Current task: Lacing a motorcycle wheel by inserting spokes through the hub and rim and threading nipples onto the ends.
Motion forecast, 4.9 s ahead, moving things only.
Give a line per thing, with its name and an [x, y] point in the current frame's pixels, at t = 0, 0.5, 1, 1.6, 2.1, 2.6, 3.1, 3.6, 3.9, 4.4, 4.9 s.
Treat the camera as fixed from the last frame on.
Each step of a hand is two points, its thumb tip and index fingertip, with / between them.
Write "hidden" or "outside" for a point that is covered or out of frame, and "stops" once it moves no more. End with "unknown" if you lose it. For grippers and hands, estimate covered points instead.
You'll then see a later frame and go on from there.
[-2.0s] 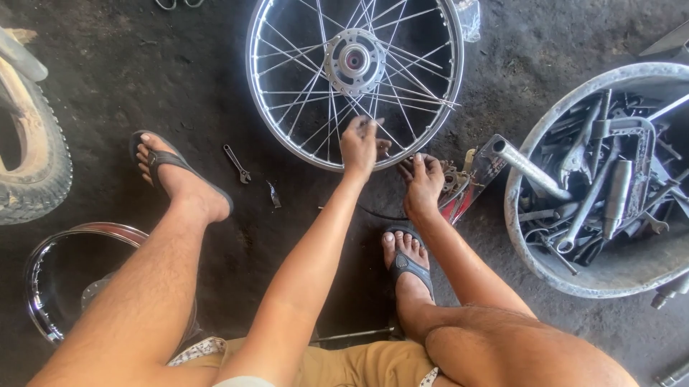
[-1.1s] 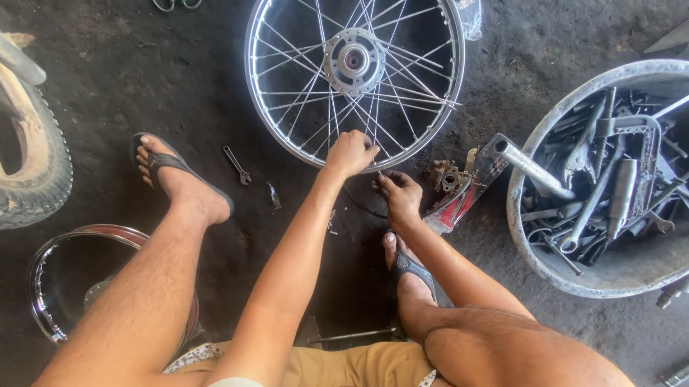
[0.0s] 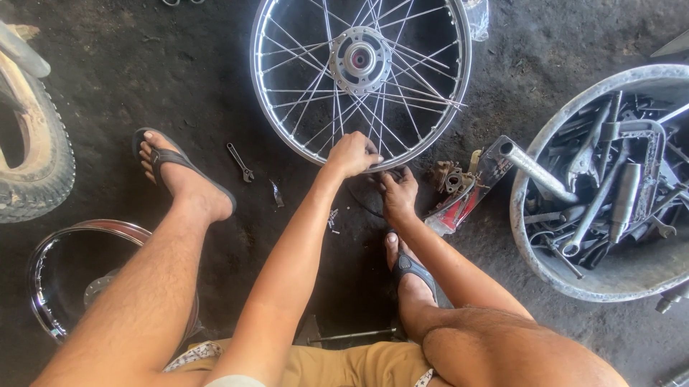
bunch of loose steel spokes: [423, 97] [423, 97] [423, 97] [423, 97] [423, 97] [423, 97] [423, 97] [374, 130] [386, 114] [407, 94] [411, 91]
left hand: [381, 158]/[379, 156] [384, 151]/[377, 150] [391, 142]/[376, 150] [383, 156]/[377, 156] [348, 125]/[337, 128] [273, 114]/[256, 104] [327, 101]/[326, 100] [382, 121]/[372, 126] [371, 120]/[374, 107] [388, 103]/[389, 94] [395, 93]/[389, 105]
right hand: [376, 169]/[386, 164] [376, 170]/[385, 161] [378, 171]/[387, 161] [410, 158]/[415, 149] [463, 67]/[473, 62] [446, 107]/[453, 106] [401, 146]/[405, 148] [378, 139]/[386, 132] [391, 130]/[404, 113] [428, 107]/[436, 77] [441, 100]/[443, 95]

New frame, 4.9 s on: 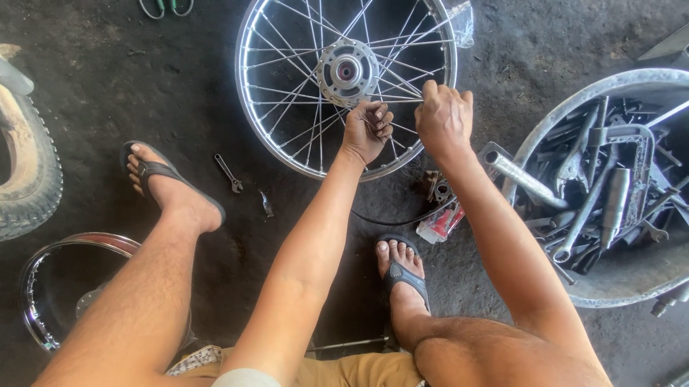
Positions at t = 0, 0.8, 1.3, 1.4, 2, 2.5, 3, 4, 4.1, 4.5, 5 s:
bunch of loose steel spokes: [396, 99] [396, 91] [402, 93] [401, 95] [403, 104] [395, 109] [385, 109] [407, 90] [410, 95] stops
left hand: [379, 101]/[373, 113] [386, 99]/[374, 112] [387, 100]/[374, 115] [387, 101]/[374, 117] [392, 100]/[401, 100] [384, 102]/[393, 115] [394, 120]/[396, 115] [371, 147]/[366, 144] [367, 153]/[363, 146] stops
right hand: [427, 107]/[428, 102] [419, 81]/[422, 76] [436, 25]/[441, 14] [433, 25]/[437, 22] [429, 79]/[430, 81] [417, 103]/[423, 111] [390, 112]/[402, 112] [428, 102]/[431, 79] [420, 121]/[427, 99] [341, 238]/[336, 233] [328, 226]/[324, 226]

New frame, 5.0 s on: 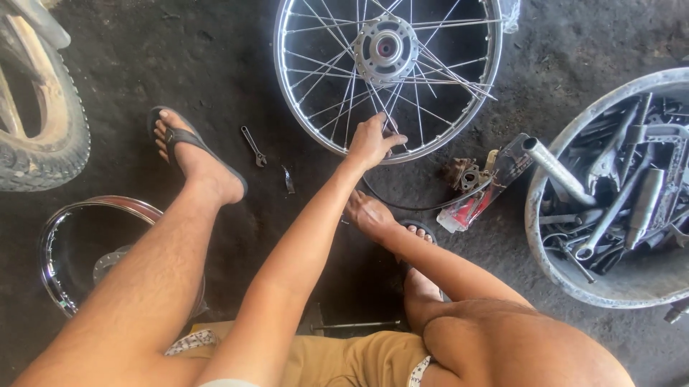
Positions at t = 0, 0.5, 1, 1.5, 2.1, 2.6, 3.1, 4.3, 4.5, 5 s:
left hand: [401, 137]/[392, 130] [409, 148]/[400, 138] [410, 147]/[401, 136] [409, 146]/[401, 134] [411, 149]/[404, 131] [411, 148]/[404, 126] [412, 146]/[402, 129] [412, 145]/[401, 127] [413, 139]/[399, 123] [390, 127]/[390, 118]
right hand: [351, 207]/[347, 206] [407, 174]/[409, 167] [417, 159]/[420, 161] [412, 157]/[416, 159] [409, 155]/[409, 154] [412, 157]/[410, 155] [410, 158]/[410, 157] [411, 157]/[408, 159] [389, 175]/[385, 181] [349, 225]/[351, 223]

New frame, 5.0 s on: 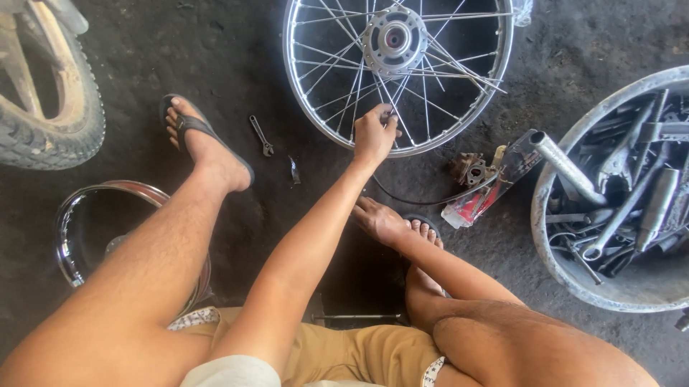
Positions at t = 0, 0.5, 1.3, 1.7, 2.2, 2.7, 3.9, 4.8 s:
left hand: [395, 118]/[395, 109] [386, 137]/[386, 133] [390, 137]/[391, 132] [387, 137]/[390, 131] [388, 138]/[390, 133] [391, 142]/[389, 130] [400, 134]/[386, 130] [319, 100]/[320, 100]
right hand: [352, 216]/[353, 214] [356, 214]/[354, 207] [383, 157]/[390, 156] [378, 154]/[388, 154] [380, 154]/[390, 153] [379, 158]/[387, 154] [414, 160]/[413, 153] [390, 147]/[395, 151]

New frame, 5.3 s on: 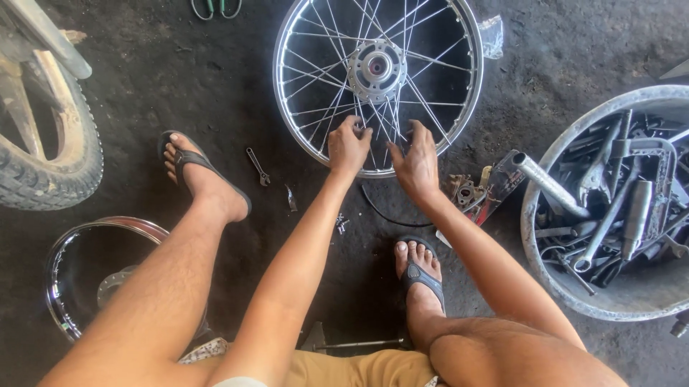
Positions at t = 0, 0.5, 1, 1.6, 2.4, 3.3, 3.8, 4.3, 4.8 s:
bunch of loose steel spokes: [385, 129] [388, 127] [389, 126] [388, 126] [432, 103] stops
left hand: [368, 129]/[361, 121] [392, 125]/[392, 123] [394, 128]/[394, 125] [394, 131]/[393, 130] [376, 151]/[372, 145] [372, 162]/[370, 146] [374, 164]/[374, 149] stops
right hand: [390, 146]/[410, 121] [396, 143]/[397, 131] [398, 145]/[398, 137] [393, 144]/[394, 144] [378, 196]/[376, 186] [367, 203]/[365, 196] [377, 179]/[384, 178] [372, 177]/[380, 173] [375, 175]/[384, 169]

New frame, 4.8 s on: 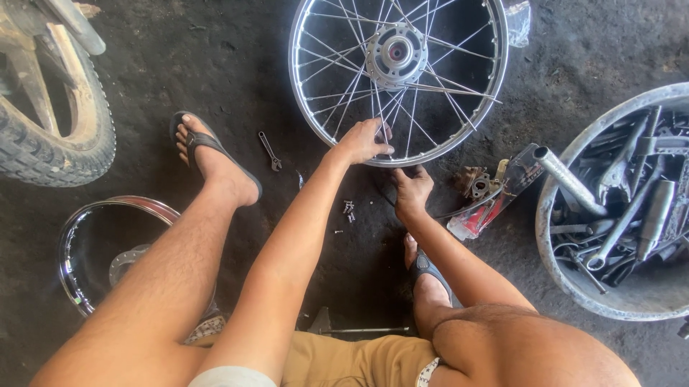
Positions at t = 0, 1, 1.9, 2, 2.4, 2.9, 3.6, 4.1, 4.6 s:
spoked motorcycle wheel with silver rim and hub: [397, 56] [398, 56] [396, 55] [396, 55] [383, 61] [387, 75] [392, 67] [392, 59] [394, 61]
small metal spoke nipple: hidden hidden [377, 193] [379, 196] hidden hidden [408, 167] hidden hidden
left hand: [391, 152]/[388, 139] [396, 157]/[395, 133] [392, 157]/[390, 135] [392, 157]/[389, 135] [384, 163]/[382, 137] [391, 173]/[380, 140] [396, 141]/[389, 131] [367, 132]/[375, 121] [369, 134]/[377, 124]
right hand: [390, 163]/[399, 158] [392, 166]/[403, 155] [383, 192]/[381, 186] [385, 195]/[383, 189] [524, 244]/[518, 223] outside [397, 163]/[398, 158] [390, 155]/[394, 153] [392, 158]/[394, 157]

